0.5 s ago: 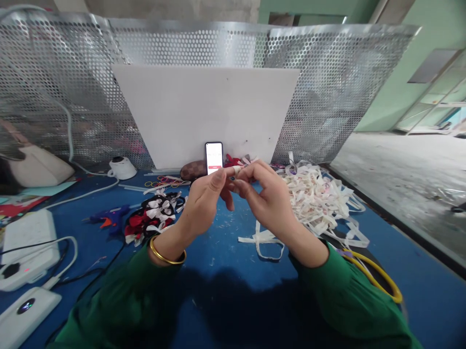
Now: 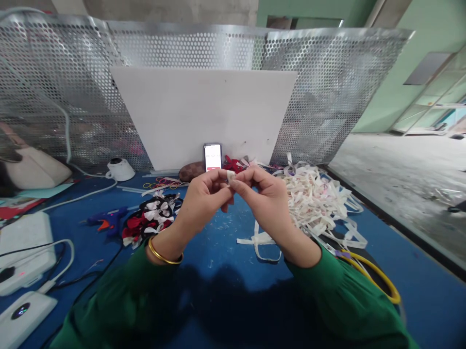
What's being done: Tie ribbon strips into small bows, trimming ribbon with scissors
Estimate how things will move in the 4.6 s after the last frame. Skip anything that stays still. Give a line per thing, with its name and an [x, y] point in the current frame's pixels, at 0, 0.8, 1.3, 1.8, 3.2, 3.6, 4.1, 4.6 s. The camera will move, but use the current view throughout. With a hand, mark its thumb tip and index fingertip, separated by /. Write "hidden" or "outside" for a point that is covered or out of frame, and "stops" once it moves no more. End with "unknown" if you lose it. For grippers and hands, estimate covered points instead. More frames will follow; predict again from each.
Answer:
left hand: [236, 187]/[239, 181] [231, 171]/[238, 180] [225, 169]/[236, 174] [226, 166]/[236, 171] [211, 162]/[244, 180] [219, 162]/[241, 183] [231, 180]/[235, 173] [231, 177]/[236, 178]
right hand: [232, 180]/[237, 187] [232, 176]/[233, 179] [234, 188]/[234, 202] [230, 182]/[231, 188] [232, 180]/[228, 179] [235, 179]/[237, 189] [230, 177]/[226, 174] [223, 182]/[228, 185]

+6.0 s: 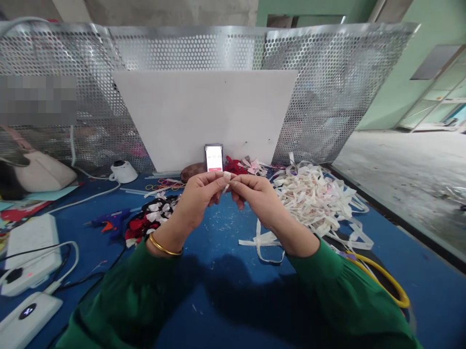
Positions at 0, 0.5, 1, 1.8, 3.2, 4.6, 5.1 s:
left hand: [234, 178]/[236, 178] [233, 185]/[237, 177] [227, 192]/[233, 183] [219, 161]/[243, 177] [230, 172]/[238, 173] [236, 178]/[234, 198] [230, 175]/[230, 187]
right hand: [229, 180]/[234, 195] [230, 183]/[232, 197] [232, 186]/[233, 196] [234, 175]/[231, 177] [227, 182]/[229, 193] [230, 183]/[227, 185] [230, 181]/[226, 181]

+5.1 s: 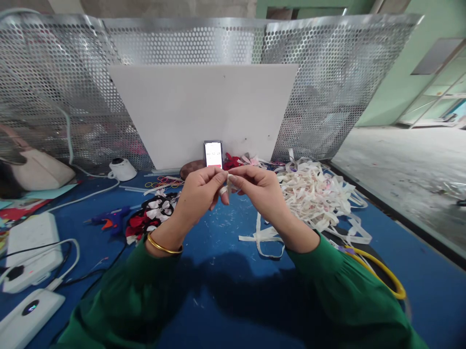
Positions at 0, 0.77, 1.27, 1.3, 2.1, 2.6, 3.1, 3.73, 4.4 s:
small cream ribbon bow: [228, 183] [234, 177] [233, 183] [232, 184] [233, 184] [231, 187] [238, 176] [235, 174] [231, 172]
left hand: [229, 171]/[230, 183] [229, 171]/[235, 164] [228, 171]/[229, 158] [228, 172]/[229, 158] unknown
right hand: [230, 177]/[226, 177] [228, 180]/[232, 188] [233, 184]/[230, 190] [233, 183]/[230, 189] [228, 185]/[233, 190] [227, 187]/[231, 191] [232, 176]/[233, 178] [237, 170]/[239, 176] [230, 175]/[233, 186]

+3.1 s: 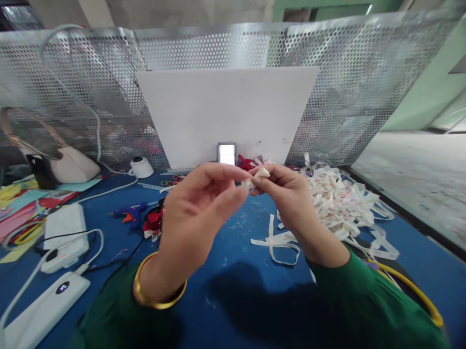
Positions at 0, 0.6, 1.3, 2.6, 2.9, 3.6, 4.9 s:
small cream ribbon bow: [257, 177] [255, 176] [251, 173] [249, 236] [251, 238] [251, 235] [241, 233]
left hand: [206, 258]/[208, 244] [252, 166]/[251, 172] [254, 172]/[248, 183] [253, 239]/[249, 248] [253, 239]/[249, 250] [252, 237]/[250, 247] [250, 236]/[246, 241]
right hand: [251, 178]/[252, 179] [257, 172]/[258, 178] [249, 176]/[252, 187] [247, 243]/[250, 255] [253, 243]/[260, 255] [254, 240]/[261, 251] [251, 241]/[253, 248]

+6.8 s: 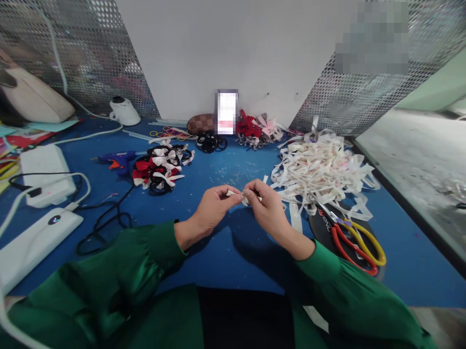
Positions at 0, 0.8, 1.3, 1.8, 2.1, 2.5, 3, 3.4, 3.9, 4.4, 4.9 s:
left hand: [247, 195]/[243, 197] [245, 195]/[241, 196] [239, 188]/[239, 192] [239, 189]/[241, 193] [239, 193]/[241, 195] stops

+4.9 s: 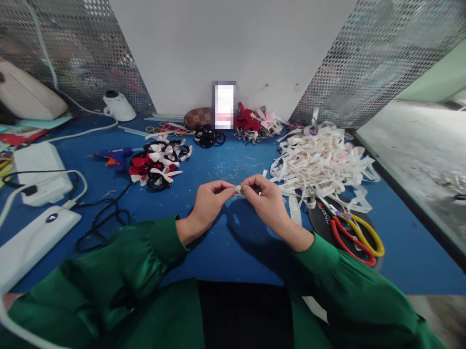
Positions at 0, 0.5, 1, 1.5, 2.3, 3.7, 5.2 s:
right hand: [244, 187]/[243, 192] [245, 184]/[244, 189] [239, 185]/[240, 187] [233, 188]/[239, 193] [233, 190]/[241, 197] [245, 180]/[248, 186] [245, 182]/[246, 188]

